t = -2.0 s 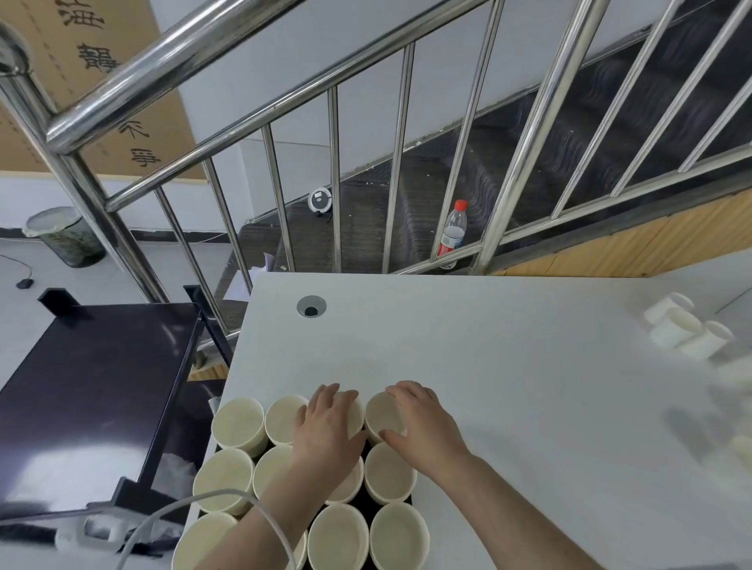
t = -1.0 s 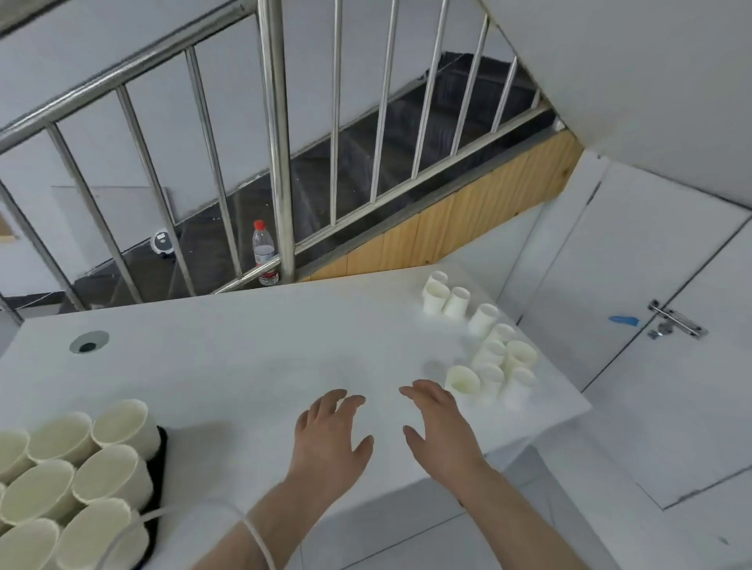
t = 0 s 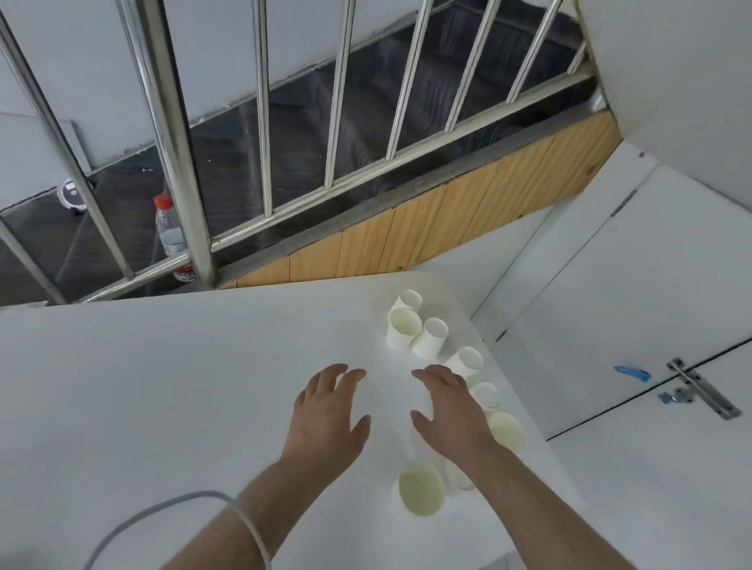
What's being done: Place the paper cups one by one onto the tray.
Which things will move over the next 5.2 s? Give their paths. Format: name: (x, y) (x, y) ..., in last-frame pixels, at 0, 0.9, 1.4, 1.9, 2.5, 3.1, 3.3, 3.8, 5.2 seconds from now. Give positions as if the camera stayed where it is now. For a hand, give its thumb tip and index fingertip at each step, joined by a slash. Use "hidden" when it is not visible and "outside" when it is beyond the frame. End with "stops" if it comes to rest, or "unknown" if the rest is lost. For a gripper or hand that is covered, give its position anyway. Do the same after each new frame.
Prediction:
white paper cup: (403, 328) (394, 320) (361, 331) (378, 316) (378, 316) (378, 316) (378, 316) (375, 319) outside
white paper cup: (431, 337) (431, 337) (431, 337) (423, 336) (396, 330) (398, 332) (410, 333) (403, 342) (291, 508)
left hand: (369, 407)/(361, 360) (369, 351)/(356, 319) (343, 363)/(323, 325) (359, 361)/(342, 323) (400, 352)/(378, 312) (408, 341)/(395, 302) (391, 348)/(377, 307) (371, 354)/(362, 319) (196, 547)/(199, 461)
right hand: (411, 405)/(412, 362) (400, 333)/(382, 309) (360, 359)/(342, 327) (420, 337)/(421, 314) (403, 323)/(395, 300) (409, 326)/(402, 314) (425, 329)/(416, 316) (399, 349)/(401, 314) (272, 537)/(267, 461)

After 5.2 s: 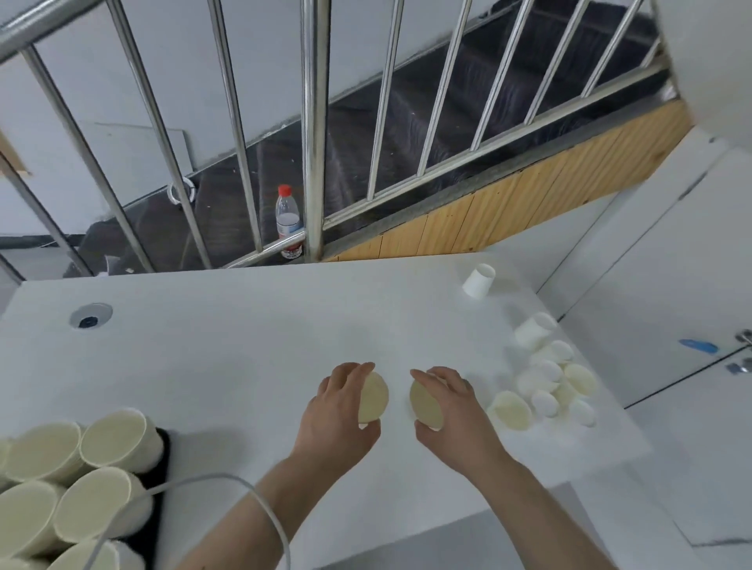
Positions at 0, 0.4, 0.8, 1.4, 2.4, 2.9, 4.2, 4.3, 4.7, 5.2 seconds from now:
white paper cup: (368, 398) (297, 552) outside outside outside outside hidden hidden hidden hidden
white paper cup: (429, 402) (396, 489) outside outside outside outside hidden hidden hidden hidden
left hand: (374, 413)/(370, 357) (323, 508)/(319, 436) outside outside outside outside (414, 468)/(414, 416) (430, 437)/(429, 391) (452, 367)/(450, 333) (458, 319)/(447, 291)
right hand: (419, 418)/(412, 366) (389, 499)/(377, 432) outside/(238, 547) outside outside outside (465, 481)/(467, 424) (476, 453)/(477, 402) (498, 372)/(497, 335) (499, 299)/(498, 276)

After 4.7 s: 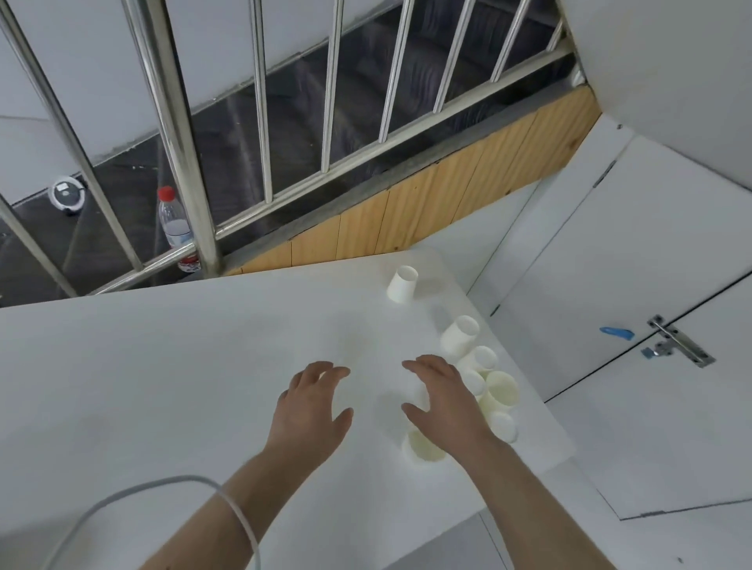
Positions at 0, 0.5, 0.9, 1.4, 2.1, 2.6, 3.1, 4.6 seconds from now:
white paper cup: (402, 284) (402, 284) (400, 285) (380, 296) (371, 333) (361, 345) (376, 330) (358, 338)
white paper cup: (459, 335) (459, 335) (459, 335) (459, 335) (455, 333) (430, 331) (405, 304) (395, 333)
left hand: (349, 403)/(347, 361) (365, 338)/(353, 306) (369, 327)/(355, 298) (380, 317)/(351, 283) (382, 343)/(365, 309) (365, 357)/(356, 321) (404, 330)/(375, 287) (366, 346)/(352, 309)
right hand: (403, 399)/(402, 355) (415, 308)/(415, 282) (404, 284)/(398, 262) (384, 288)/(374, 272) (441, 324)/(447, 300) (434, 331)/(426, 309) (408, 301)/(395, 289) (398, 343)/(380, 314)

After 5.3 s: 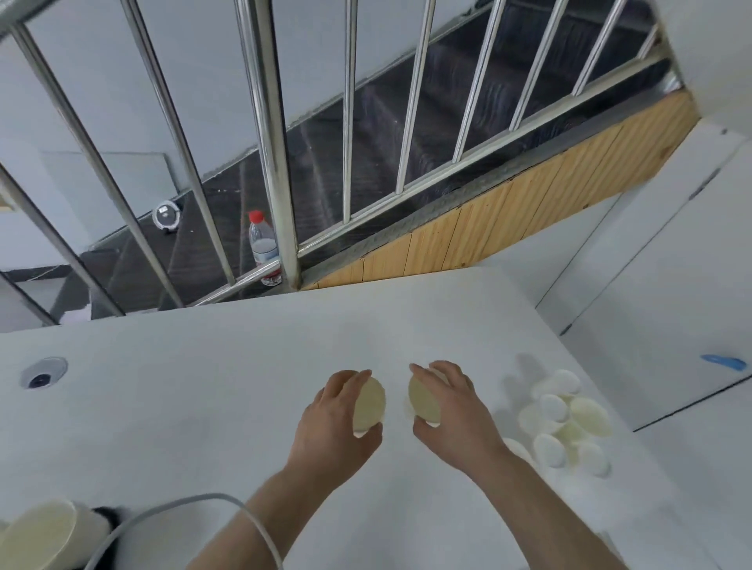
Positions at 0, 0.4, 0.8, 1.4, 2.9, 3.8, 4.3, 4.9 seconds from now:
white paper cup: (365, 405) (317, 463) outside outside outside outside hidden hidden
white paper cup: (425, 398) (391, 465) outside outside outside outside hidden hidden
left hand: (379, 420)/(370, 366) (329, 471)/(329, 403) outside/(262, 535) outside outside outside/(247, 566) (432, 524)/(433, 462) (497, 409)/(491, 370)
right hand: (417, 412)/(410, 357) (388, 469)/(381, 401) outside/(329, 499) outside outside outside/(316, 543) (494, 530)/(496, 470) (565, 401)/(569, 371)

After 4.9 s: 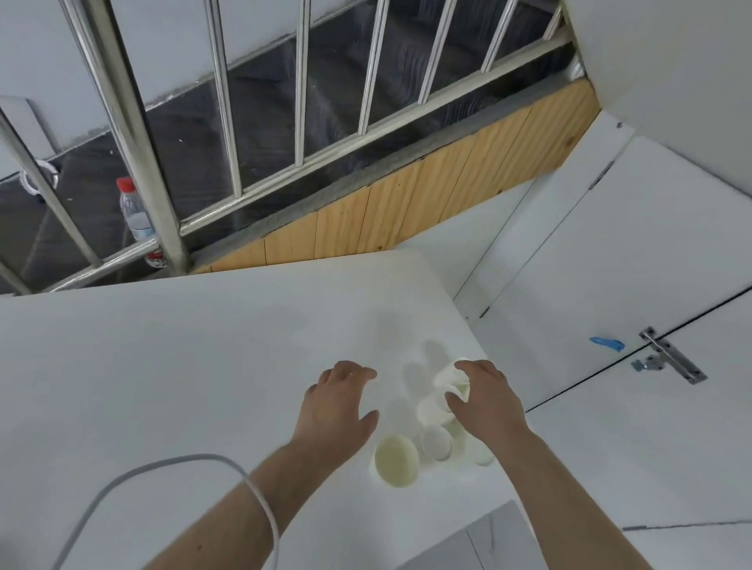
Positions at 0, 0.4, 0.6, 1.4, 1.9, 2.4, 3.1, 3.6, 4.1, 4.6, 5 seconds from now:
white paper cup: (452, 376) (451, 372) (447, 374) (399, 358) (358, 388) (362, 391) hidden hidden (354, 384) (338, 374) (321, 407)
white paper cup: (437, 407) (437, 407) (437, 407) (437, 407) (433, 402) (404, 357) (384, 365) (403, 374) (393, 378) (392, 365) (392, 393)
left hand: (377, 402)/(375, 361) (392, 383)/(382, 350) (395, 383)/(383, 352) (399, 381)/(380, 342) (359, 402)/(352, 357) (391, 395)/(361, 342) (395, 378)/(381, 331) (380, 411)/(361, 360) (355, 400)/(349, 358) (348, 387)/(342, 338) (338, 418)/(334, 365)
right hand: (450, 387)/(457, 356) (451, 371)/(454, 346) (450, 371)/(446, 350) (413, 351)/(408, 328) (436, 410)/(429, 372) (414, 353)/(410, 331) (394, 343)/(394, 333) (425, 373)/(409, 370) (383, 395)/(384, 347) (383, 376)/(379, 332) (380, 410)/(381, 356)

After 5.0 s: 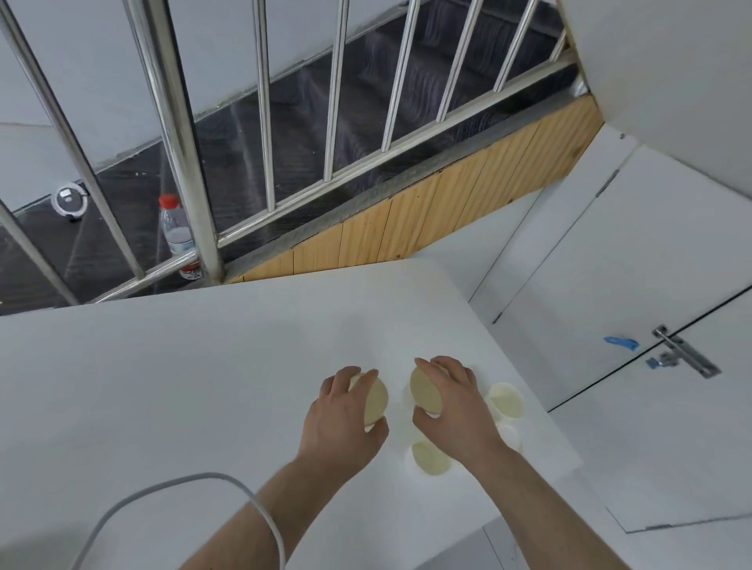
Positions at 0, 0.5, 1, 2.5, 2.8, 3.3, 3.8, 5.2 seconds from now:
white paper cup: (369, 398) outside outside outside outside outside hidden hidden
white paper cup: (428, 389) (379, 502) outside outside outside outside outside hidden
white paper cup: (465, 440) (465, 440) (465, 440) (465, 440) (465, 440) (465, 440) (465, 440) (446, 386)
left hand: (382, 410)/(375, 361) outside/(312, 490) outside outside outside outside outside/(288, 558) (437, 429)/(407, 373)
right hand: (419, 404)/(417, 353) (366, 533)/(365, 456) outside outside outside outside outside/(336, 536) (453, 384)/(451, 352)

